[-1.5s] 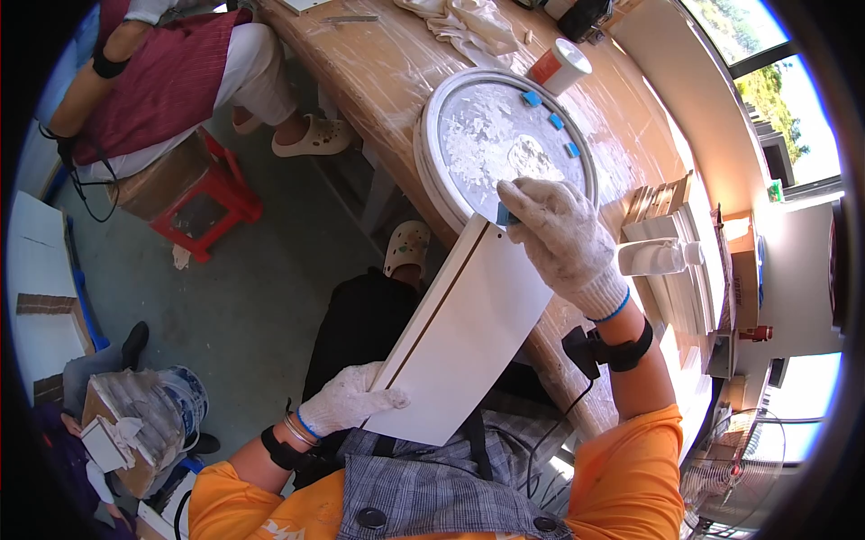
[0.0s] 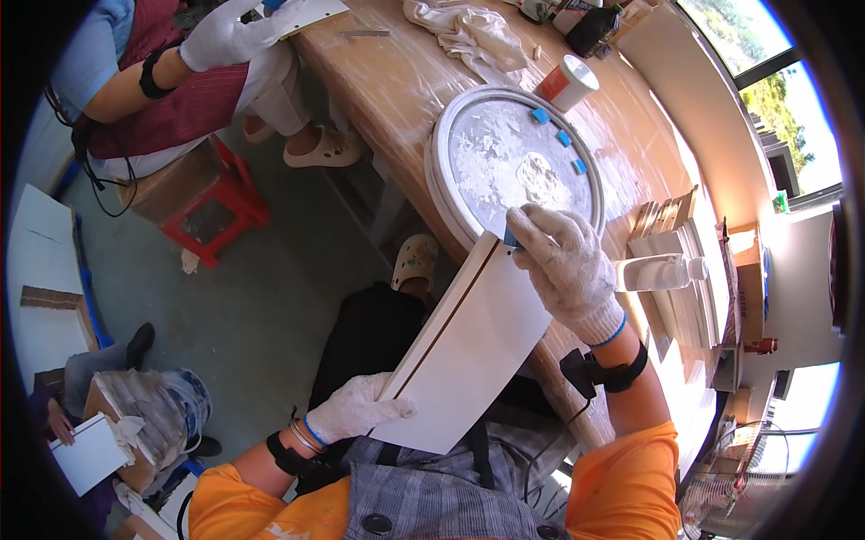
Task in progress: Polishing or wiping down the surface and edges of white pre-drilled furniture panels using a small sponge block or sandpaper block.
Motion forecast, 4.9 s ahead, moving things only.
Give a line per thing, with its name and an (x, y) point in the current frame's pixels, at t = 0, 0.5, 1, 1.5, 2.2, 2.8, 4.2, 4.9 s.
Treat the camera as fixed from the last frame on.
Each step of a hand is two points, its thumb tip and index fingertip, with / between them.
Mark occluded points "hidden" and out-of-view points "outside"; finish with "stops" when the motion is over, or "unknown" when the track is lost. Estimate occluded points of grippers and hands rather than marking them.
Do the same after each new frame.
blue sanding block: (512, 235) (515, 231) (511, 240) (520, 240) (510, 236) (566, 238) (558, 227) (575, 245)
right hand: (526, 256)/(513, 216) (527, 257)/(514, 216) (527, 261)/(515, 221) (534, 261)/(521, 225) (524, 258)/(513, 219) (567, 251)/(574, 218) (556, 249)/(560, 218) (591, 244)/(577, 223)

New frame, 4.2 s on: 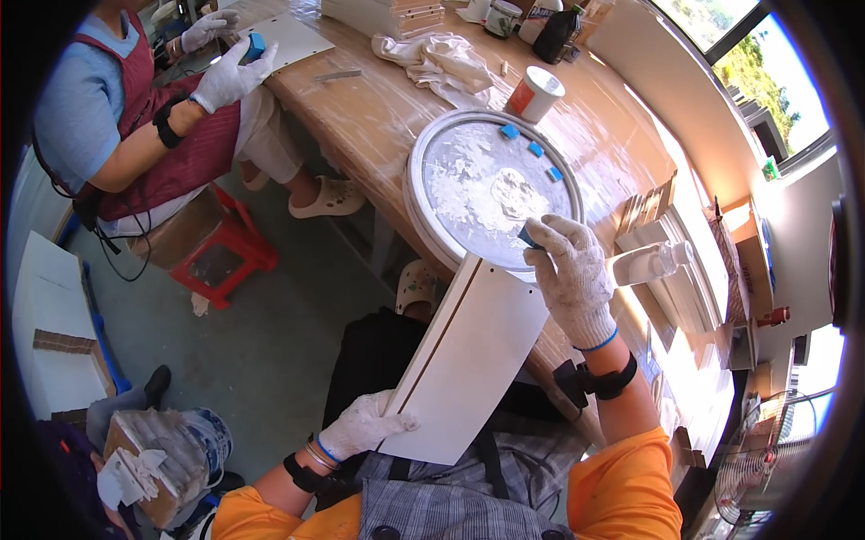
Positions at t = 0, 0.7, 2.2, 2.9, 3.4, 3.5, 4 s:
white grooved furniture panel: (464, 359) (464, 358) (459, 359) (465, 359) (464, 358) (458, 360) (556, 365)
blue sanding block: (530, 236) (551, 250) (495, 254) (549, 238) (546, 254) (545, 254) hidden
left hand: (415, 421)/(420, 408) (416, 416)/(419, 404) (419, 422)/(426, 405) (419, 421)/(424, 406) (412, 412)/(416, 396) (409, 411)/(413, 395) (501, 432)/(506, 402)
right hand: (534, 257)/(531, 228) (567, 247)/(552, 229) (499, 273)/(499, 224) (542, 257)/(554, 220) (550, 271)/(560, 236) (569, 277)/(584, 241) (557, 448)/(550, 422)

